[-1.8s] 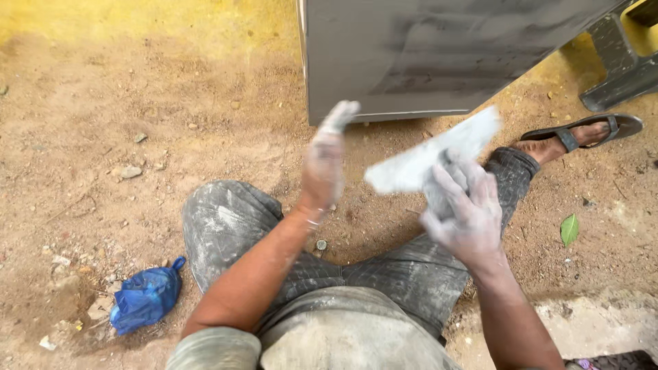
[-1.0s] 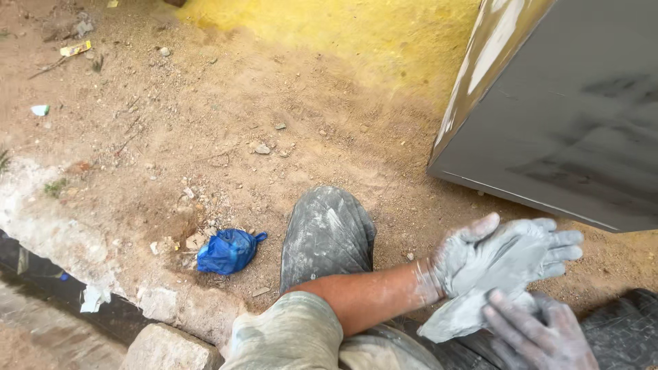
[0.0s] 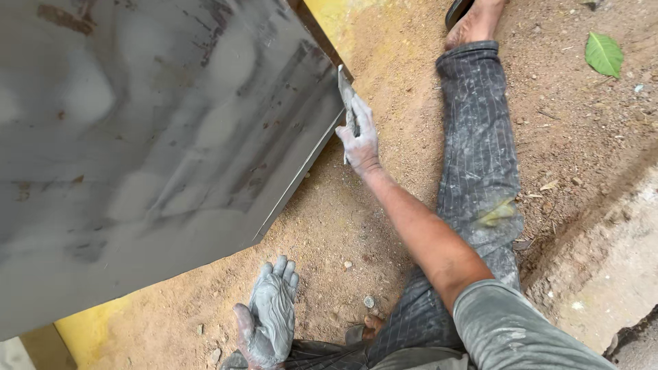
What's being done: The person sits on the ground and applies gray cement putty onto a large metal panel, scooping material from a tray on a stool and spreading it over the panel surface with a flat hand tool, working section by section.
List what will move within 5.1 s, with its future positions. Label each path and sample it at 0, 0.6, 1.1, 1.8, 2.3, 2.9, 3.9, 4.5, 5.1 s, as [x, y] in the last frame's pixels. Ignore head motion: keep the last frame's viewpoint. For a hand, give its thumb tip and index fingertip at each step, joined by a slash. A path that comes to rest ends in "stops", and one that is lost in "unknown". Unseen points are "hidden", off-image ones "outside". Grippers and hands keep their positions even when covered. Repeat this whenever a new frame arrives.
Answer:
wide flat putty scraper: [347, 101] [253, 245] [233, 316] [361, 278] [252, 343] [349, 289] [267, 122] [261, 158] [326, 11]
left hand: [231, 306]/[268, 265] outside/[222, 351] outside [271, 325]/[321, 259] [193, 345]/[255, 257] [149, 364]/[197, 247] [246, 305]/[292, 256] [250, 297]/[290, 250] [249, 295]/[294, 249]
right hand: [337, 122]/[353, 83] [241, 264]/[245, 226] [260, 322]/[231, 313] [379, 301]/[354, 266] [322, 355]/[249, 369] [382, 294]/[339, 294] [300, 134]/[252, 139] [292, 202]/[258, 173] outside/[312, 28]

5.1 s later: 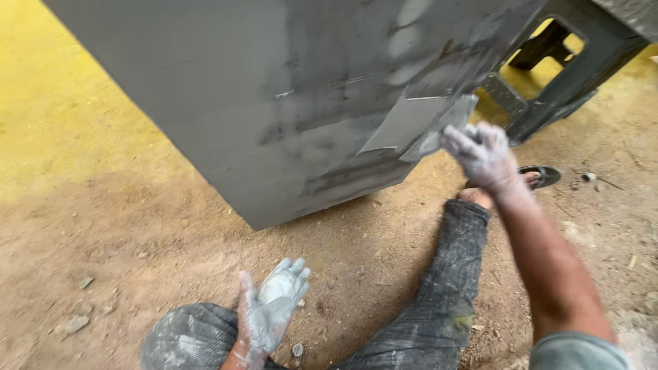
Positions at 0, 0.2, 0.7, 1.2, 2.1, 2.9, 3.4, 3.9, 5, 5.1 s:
wide flat putty scraper: [444, 132] [437, 133] [399, 148] [338, 265] outside [272, 210] [252, 29] [294, 110] [283, 266] [291, 257]
left hand: [236, 271]/[290, 259] [247, 265]/[297, 258] [254, 273]/[300, 262] [257, 260]/[315, 238] [136, 248]/[215, 221] [117, 278]/[182, 240] [107, 268]/[183, 222] [135, 264]/[208, 226] [74, 278]/[153, 225] [76, 286]/[151, 229]
right hand: [465, 136]/[432, 133] [430, 171]/[429, 147] [387, 191]/[392, 160] [352, 304]/[341, 261] [230, 1]/outside [240, 218]/[249, 193] [299, 87]/[267, 12] [295, 132]/[271, 78] [270, 267]/[274, 237] [285, 266]/[290, 237]

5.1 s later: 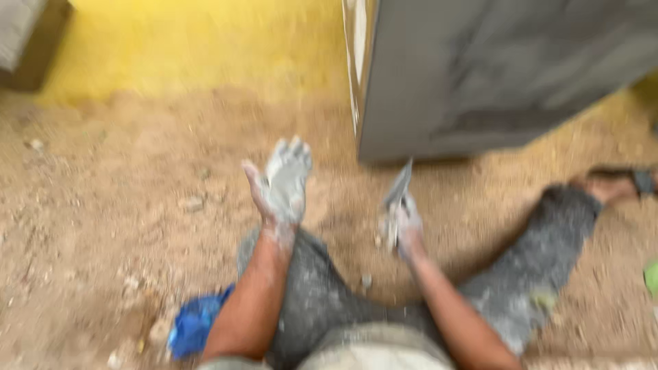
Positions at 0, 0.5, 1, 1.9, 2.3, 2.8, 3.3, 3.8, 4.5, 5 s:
wide flat putty scraper: [398, 190] [338, 170] [346, 182] [372, 182] [408, 195] [453, 84] [435, 37] [389, 171] [511, 177] [397, 194]
left hand: [235, 157]/[286, 130] [217, 171]/[265, 144] [209, 173]/[256, 142] [242, 165]/[288, 146] [256, 152]/[307, 135] [261, 159]/[311, 143] [258, 163]/[309, 148] [271, 166]/[321, 142] [379, 140]/[461, 129] [321, 162]/[396, 123]
right hand: [392, 196]/[399, 173] [321, 168]/[346, 123] [338, 206]/[348, 172] [360, 196]/[367, 169] [421, 225]/[412, 197] [474, 121]/[443, 102] [407, 105]/[424, 44] [392, 205]/[398, 168] [528, 232]/[533, 178] [446, 233]/[420, 220]

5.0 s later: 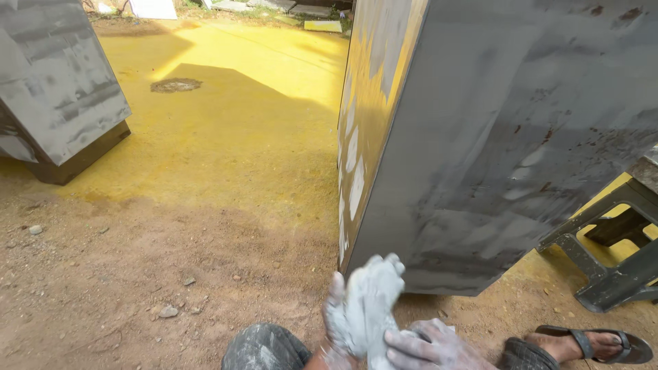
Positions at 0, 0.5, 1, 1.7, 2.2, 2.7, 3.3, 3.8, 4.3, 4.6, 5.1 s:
wide flat putty scraper: [378, 319] [358, 331] [343, 341] [480, 327] [488, 329] outside [491, 296] [501, 300] [509, 309] [487, 293] outside
left hand: [329, 272]/[382, 254] [235, 272]/[300, 241] [236, 308]/[288, 293] [290, 299]/[305, 304] [337, 295]/[352, 313] [415, 290]/[461, 299] [341, 303]/[367, 317] [371, 291]/[399, 311] [359, 281]/[393, 293] [355, 286]/[388, 301] [425, 308]/[483, 331]
right hand: [421, 363]/[398, 345] [438, 198]/[437, 164] [351, 348]/[343, 320] [461, 319]/[459, 322] [492, 335]/[491, 309] outside [502, 325]/[491, 305] [497, 325]/[497, 301] [503, 328]/[515, 307] [480, 292]/[485, 277] outside

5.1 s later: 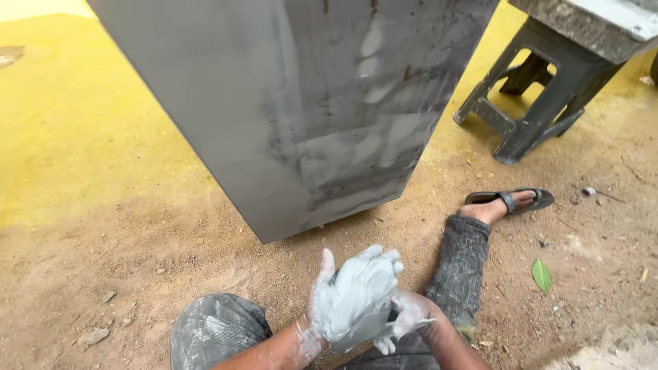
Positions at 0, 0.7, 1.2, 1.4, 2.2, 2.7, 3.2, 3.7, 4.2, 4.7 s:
wide flat putty scraper: [375, 325] [325, 327] [359, 248] [340, 270] [406, 232] [429, 178] outside outside outside outside
left hand: [323, 246]/[384, 246] [325, 247]/[355, 229] [308, 305]/[255, 190] [327, 311]/[252, 183] [285, 199]/[362, 187] [298, 186]/[339, 206] [330, 158]/[380, 180] [320, 173]/[371, 196] [324, 181]/[377, 209] [305, 175]/[375, 206]
right hand: [396, 336]/[366, 332] [352, 355]/[337, 301] [385, 297]/[363, 268] [374, 330]/[347, 298] [410, 265]/[400, 238] [467, 210]/[445, 173] outside [480, 68]/[489, 6] [413, 19]/outside outside

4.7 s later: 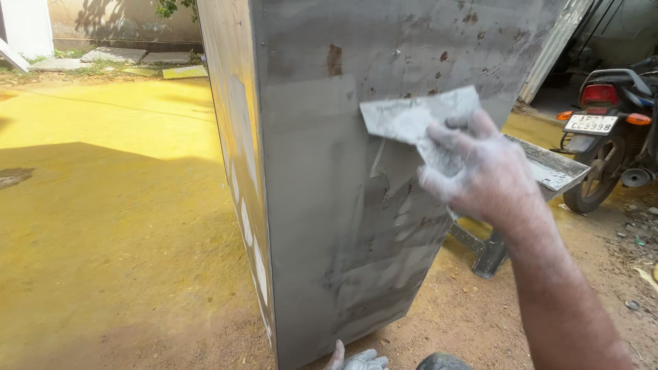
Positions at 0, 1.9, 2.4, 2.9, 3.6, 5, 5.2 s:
wide flat putty scraper: [422, 121] [493, 200] [476, 259] [416, 261] [454, 348] outside outside
left hand: [345, 307]/[401, 334] [325, 344]/[366, 351] [315, 347]/[354, 353] [325, 355]/[360, 365] [400, 289]/[442, 347] [347, 240]/[401, 284] [355, 214]/[410, 258]
right hand: [428, 175]/[440, 132] [496, 216]/[494, 205] [473, 274]/[479, 235] [423, 299]/[420, 261] outside/[454, 337] outside [551, 22]/outside

